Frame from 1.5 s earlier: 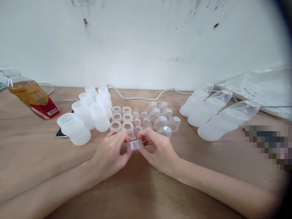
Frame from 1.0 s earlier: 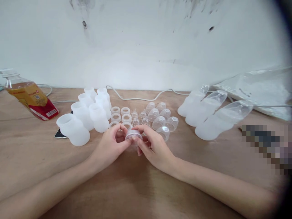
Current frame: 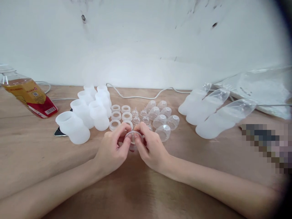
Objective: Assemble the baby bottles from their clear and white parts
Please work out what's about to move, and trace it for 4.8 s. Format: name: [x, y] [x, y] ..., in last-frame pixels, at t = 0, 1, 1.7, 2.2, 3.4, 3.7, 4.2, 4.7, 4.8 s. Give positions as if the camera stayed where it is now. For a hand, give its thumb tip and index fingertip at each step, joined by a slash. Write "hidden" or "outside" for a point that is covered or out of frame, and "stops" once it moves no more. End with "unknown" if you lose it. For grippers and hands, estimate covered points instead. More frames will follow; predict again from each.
clear collar ring with nipple: [134, 139] [132, 132] [133, 136] [134, 143] [133, 131] [129, 134] [131, 133] [129, 131] [129, 133]
left hand: [131, 135]/[133, 137] [133, 130]/[130, 129] [132, 140]/[132, 135] [125, 145]/[132, 141] [130, 129]/[132, 124] [129, 126]/[131, 127] [131, 125]/[132, 128] [127, 125]/[127, 126] [127, 129]/[129, 128]
right hand: [135, 136]/[136, 139] [135, 136]/[132, 131] [138, 138]/[131, 135] [140, 143]/[130, 141] [135, 128]/[133, 128] [136, 132]/[127, 132] [140, 133]/[138, 139] [138, 128]/[129, 125] [134, 131]/[129, 132]

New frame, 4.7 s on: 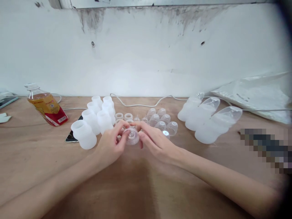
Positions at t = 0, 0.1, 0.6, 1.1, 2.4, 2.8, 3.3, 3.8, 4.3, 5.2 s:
clear collar ring with nipple: [131, 136] [132, 138] [133, 137] [132, 135] [144, 137] [145, 138] [148, 134] [149, 142] [152, 142] [154, 142]
white bottle body: [84, 134] [84, 134] [84, 134] [84, 134] [109, 143] [124, 144] [126, 145] [126, 153] [127, 144] [129, 144]
left hand: [130, 131]/[130, 132] [130, 135]/[132, 134] [130, 134]/[131, 132] [130, 137]/[130, 135] [114, 151]/[112, 136] [124, 151]/[123, 138] [128, 151]/[129, 138] [132, 153]/[136, 148] [125, 147]/[121, 127] [121, 154]/[125, 138]
right hand: [139, 133]/[132, 131] [136, 136]/[132, 137] [137, 135]/[130, 133] [137, 138]/[127, 132] [149, 136]/[143, 135] [151, 136]/[143, 134] [150, 140]/[145, 125] [151, 151]/[144, 134] [147, 153]/[143, 135] [150, 152]/[145, 133]

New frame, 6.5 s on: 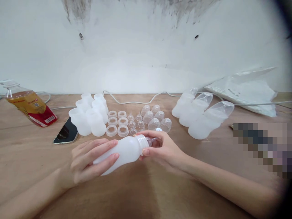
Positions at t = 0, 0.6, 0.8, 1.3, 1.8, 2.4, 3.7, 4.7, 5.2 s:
clear collar ring with nipple: [145, 145] [139, 154] [140, 153] [144, 154] [140, 147] [134, 139] [137, 141] [202, 130] [239, 124]
white bottle body: [117, 154] [116, 162] [118, 160] [121, 158] [119, 152] [114, 147] [115, 153] [181, 144] [223, 138]
clear dome cap: [158, 131] [158, 131] [158, 131] [158, 131] [158, 131] [159, 141] [145, 136] [216, 125] [251, 120]
right hand: [141, 153]/[135, 138] [136, 170]/[129, 147] [135, 169]/[129, 146] [137, 168]/[135, 145] [145, 148]/[139, 134] [159, 140]/[155, 135] [148, 146]/[137, 130] unknown

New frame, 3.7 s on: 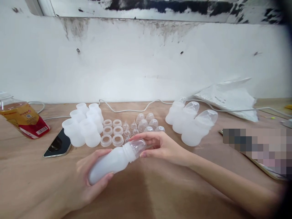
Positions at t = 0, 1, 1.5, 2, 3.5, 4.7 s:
clear collar ring with nipple: [131, 151] [192, 139] [226, 132] [227, 132] [223, 132] [223, 132]
white bottle body: [109, 165] [174, 152] [210, 146] [211, 144] [208, 145] [208, 145]
clear dome cap: [138, 147] [201, 134] [234, 128] [234, 128] [232, 128] [232, 128]
left hand: [111, 170]/[113, 152] [111, 170]/[117, 156] [115, 169]/[117, 170] [115, 168]/[116, 170] [118, 199]/[129, 163] [116, 151]/[122, 139]

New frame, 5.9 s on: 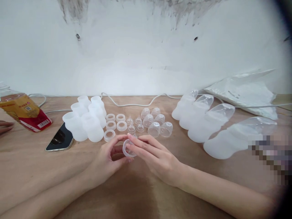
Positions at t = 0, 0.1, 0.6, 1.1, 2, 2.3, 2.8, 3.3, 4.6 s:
translucent collar ring: [129, 148] [129, 149] [131, 152] [132, 158] [129, 153] [130, 157] [130, 150] [132, 156] [133, 156]
clear silicone nipple: [130, 148] [131, 147] [131, 151] [132, 157] [129, 148] [129, 151] [129, 148] [132, 155] [133, 155]
left hand: [131, 158]/[131, 139] [132, 158]/[132, 141] [130, 158]/[133, 142] [128, 155]/[130, 155] [123, 154]/[124, 152] [123, 157]/[123, 159] [130, 151]/[124, 151] [130, 151]/[127, 156] [131, 155]/[128, 157]
right hand: [141, 154]/[128, 147] [138, 158]/[125, 152] [135, 145]/[131, 144] [136, 155]/[135, 155] [139, 156]/[131, 151] [139, 157]/[134, 156] [131, 152]/[129, 146] [135, 152]/[135, 153] [135, 154]/[131, 151]

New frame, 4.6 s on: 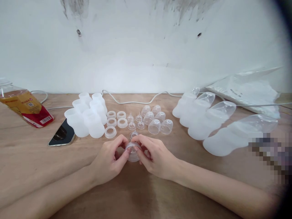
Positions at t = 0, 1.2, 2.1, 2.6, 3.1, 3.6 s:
translucent collar ring: [133, 151] [135, 156] [134, 159] [131, 164] [144, 141] [148, 132]
clear silicone nipple: [133, 150] [135, 153] [134, 151] [136, 157] [150, 137] [151, 130]
white bottle body: [94, 123] [94, 123] [94, 123] [93, 124] [121, 150] [118, 146]
left hand: [131, 150]/[128, 152] [130, 156]/[130, 159] [127, 156]/[128, 157] [96, 122]/[84, 111] [122, 157]/[124, 146] [124, 153]/[123, 134]
right hand: [135, 149]/[131, 147] [140, 152]/[138, 156] [131, 163]/[129, 133] [134, 174]/[134, 155] [146, 148]/[145, 133] [154, 128]/[150, 124]

